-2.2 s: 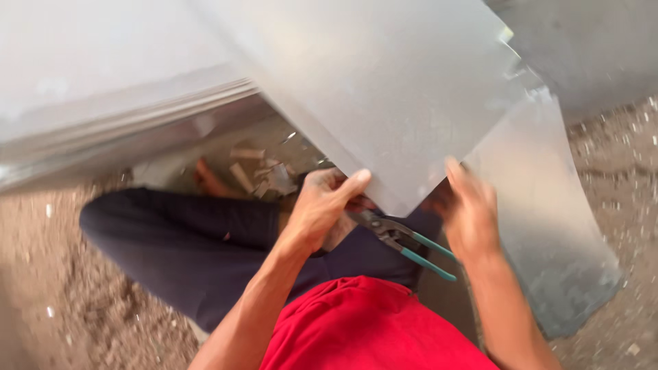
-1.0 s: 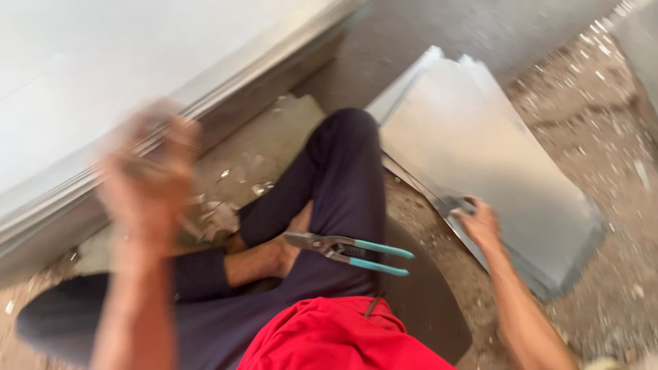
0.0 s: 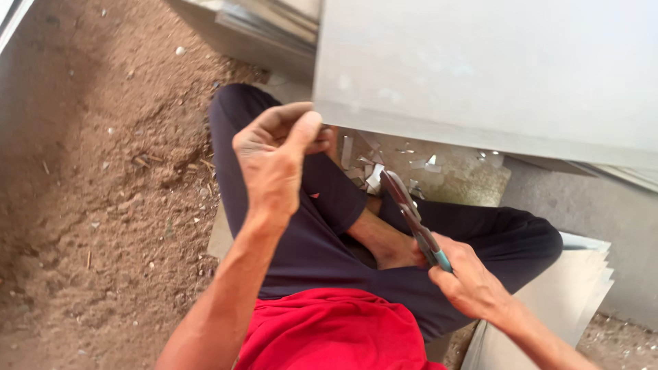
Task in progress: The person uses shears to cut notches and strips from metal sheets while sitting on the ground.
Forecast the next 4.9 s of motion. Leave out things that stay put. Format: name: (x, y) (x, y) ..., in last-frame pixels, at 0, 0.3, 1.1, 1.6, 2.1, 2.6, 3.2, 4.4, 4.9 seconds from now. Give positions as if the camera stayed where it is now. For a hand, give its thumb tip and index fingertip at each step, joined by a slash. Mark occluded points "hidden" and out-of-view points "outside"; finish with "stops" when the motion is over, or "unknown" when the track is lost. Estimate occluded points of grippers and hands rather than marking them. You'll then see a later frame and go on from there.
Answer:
shears with teal handles: (416, 224) (384, 209) (450, 248) (491, 297) (478, 260) (481, 261) (511, 307) (473, 292) (437, 252)
thin silver metal sheet: (488, 67) (430, 75) (509, 55) (558, 133) (586, 167) (591, 182) (520, 149) (509, 128) (480, 116)
left hand: (311, 119)/(314, 111) (314, 163)/(313, 150) (343, 44)/(322, 99) (475, 180)/(472, 186) (490, 199)/(486, 198) (502, 131)/(475, 155) (550, 243)/(542, 242) (434, 177)/(424, 174) (414, 190)/(410, 194)
right hand: (433, 271)/(421, 253) (426, 257)/(390, 232) (466, 295)/(465, 289) (467, 354)/(463, 334) (455, 311)/(445, 287) (460, 311)/(452, 302) (478, 341)/(467, 306) (469, 342)/(448, 318) (449, 319)/(425, 273)

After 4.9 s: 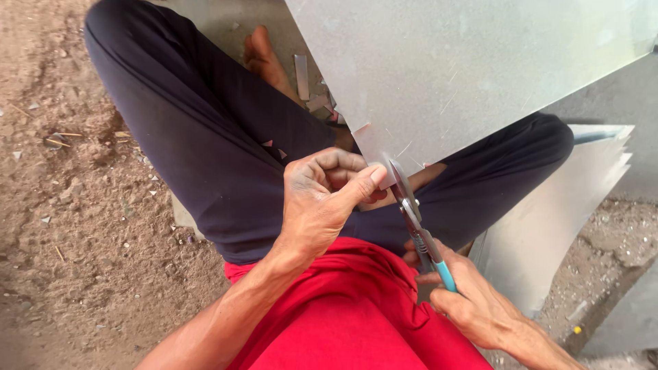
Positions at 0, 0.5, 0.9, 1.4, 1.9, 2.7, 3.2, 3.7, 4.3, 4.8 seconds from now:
shears with teal handles: (416, 228) (416, 226) (425, 219) (449, 249) (484, 244) (503, 225) (474, 242) (479, 233) (453, 246) (457, 241)
thin silver metal sheet: (452, 57) (453, 64) (449, 55) (502, 37) (486, 33) (475, 53) (455, 49) (444, 56) (437, 28) (427, 28)
left hand: (377, 170)/(374, 173) (386, 189)/(380, 192) (400, 198)/(394, 200) (405, 172)/(402, 152) (535, 176)/(521, 168) (543, 191)/(535, 178) (527, 192)/(515, 172) (525, 193)/(516, 180) (503, 198)/(500, 171) (399, 164)/(404, 141)
right hand: (436, 297)/(408, 241) (439, 289)/(424, 268) (446, 277)/(441, 265) (458, 286)/(455, 278) (455, 288)/(443, 252) (472, 264)/(464, 257) (464, 306)/(455, 253) (464, 286)/(452, 272) (448, 287)/(438, 276) (467, 285)/(456, 275)

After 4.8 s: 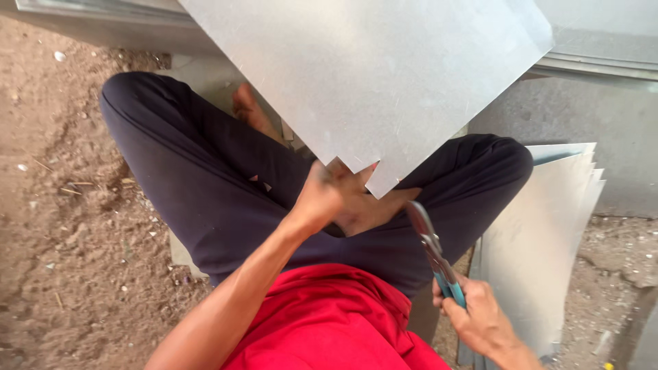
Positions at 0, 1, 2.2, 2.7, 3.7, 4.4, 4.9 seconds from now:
shears with teal handles: (435, 257) (435, 238) (329, 214) (332, 208) (431, 239) (431, 224) (414, 228)
thin silver metal sheet: (370, 67) (366, 35) (325, 44) (332, 38) (361, 97) (359, 88) (311, 56)
left hand: (362, 182)/(367, 163) (346, 124)/(347, 117) (262, 154)/(264, 136) (255, 130)/(261, 136) (438, 180)/(438, 177) (439, 180)/(441, 177) (418, 161)/(405, 165)
right hand: (448, 301)/(438, 292) (451, 285)/(445, 275) (342, 275)/(326, 246) (352, 254)/(348, 256) (418, 294)/(409, 244) (414, 273)/(406, 261) (424, 263)/(426, 253)

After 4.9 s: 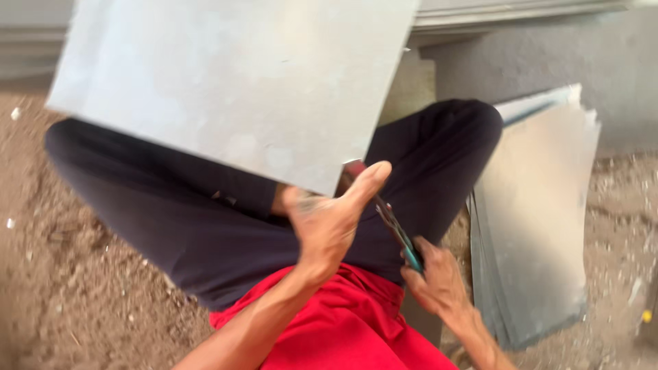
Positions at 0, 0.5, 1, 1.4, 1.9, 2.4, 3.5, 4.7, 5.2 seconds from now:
shears with teal handles: (396, 228) (446, 227) (417, 232) (424, 234) (394, 259) (310, 223) (387, 249) (378, 251) (336, 219)
thin silver metal sheet: (231, 77) (248, 64) (315, 99) (314, 109) (294, 77) (277, 62) (268, 76) (388, 70) (408, 74)
left hand: (366, 166)/(353, 170) (285, 157)/(296, 160) (431, 184)/(429, 179) (429, 185)/(427, 179) (252, 169)/(245, 163) (215, 208)/(183, 166) (305, 193)/(278, 194) (241, 168)/(241, 163) (261, 176)/(232, 172)
right hand: (409, 263)/(412, 252) (415, 269)/(406, 257) (397, 285)/(386, 257) (402, 281)/(395, 268) (399, 306)/(380, 273) (333, 282)/(307, 232) (390, 291)/(388, 286) (380, 293)/(375, 285) (348, 270)/(340, 254)

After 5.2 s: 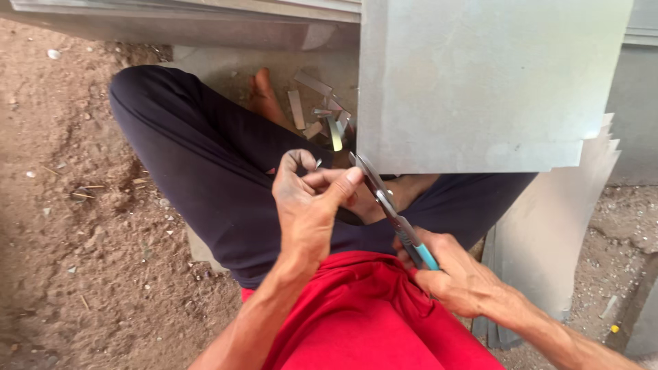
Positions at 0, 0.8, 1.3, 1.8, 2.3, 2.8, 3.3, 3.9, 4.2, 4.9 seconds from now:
shears with teal handles: (396, 218) (428, 265) (428, 265) (428, 265) (438, 250) (398, 217) (338, 203) (427, 229) (449, 254) (451, 235)
thin silver metal sheet: (488, 77) (497, 47) (517, 219) (544, 235) stops
thin silver metal sheet: hidden outside outside outside (481, 46) (420, 73) (251, 82) (391, 40) (488, 81) (558, 122)
left hand: (352, 172)/(313, 164) (457, 162)/(447, 167) (523, 227)/(499, 239) (547, 231)/(542, 227) (360, 93)/(338, 58) (272, 189)/(270, 177) (238, 205)/(206, 211) (198, 50)/(207, 115) (459, 168)/(457, 189) (447, 174)/(444, 179)
right hand: (421, 272)/(404, 254) (565, 215)/(557, 207) outside (499, 273)/(513, 273) (464, 298)/(477, 274) (428, 256)/(412, 241) (396, 235)/(371, 217) (457, 263)/(458, 258) (439, 288)/(440, 288) (443, 293)/(425, 264)

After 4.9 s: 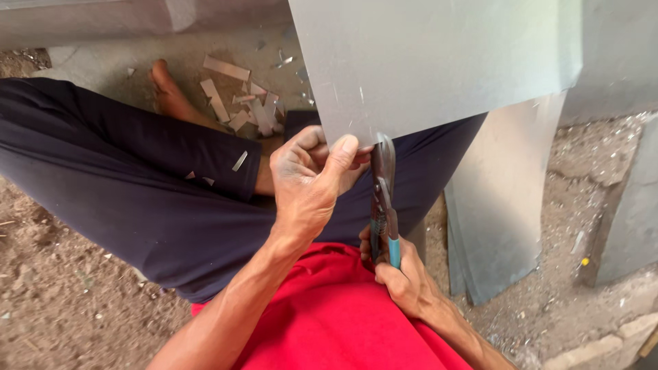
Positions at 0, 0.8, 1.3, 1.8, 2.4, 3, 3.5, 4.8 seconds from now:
shears with teal handles: (385, 206) (385, 201) (476, 244) (477, 210) (446, 219) (302, 225) (300, 216) (417, 241)
thin silver metal sheet: (437, 57) (443, 55) (414, 57) (392, 52) (370, 39) (264, 54) (247, 51) (333, 16)
left hand: (350, 140)/(352, 147) (341, 117)/(339, 125) (414, 128)/(395, 155) (452, 147)/(447, 142) (452, 136)/(446, 134) (267, 173)/(270, 171) (265, 179)/(268, 183) (294, 147)/(297, 115)
right hand: (382, 270)/(365, 240) (381, 258)/(375, 248) (418, 293)/(408, 253) (405, 266)/(396, 235) (398, 269)/(390, 263) (375, 284)/(349, 231) (371, 274)/(368, 262) (405, 268)/(398, 265)

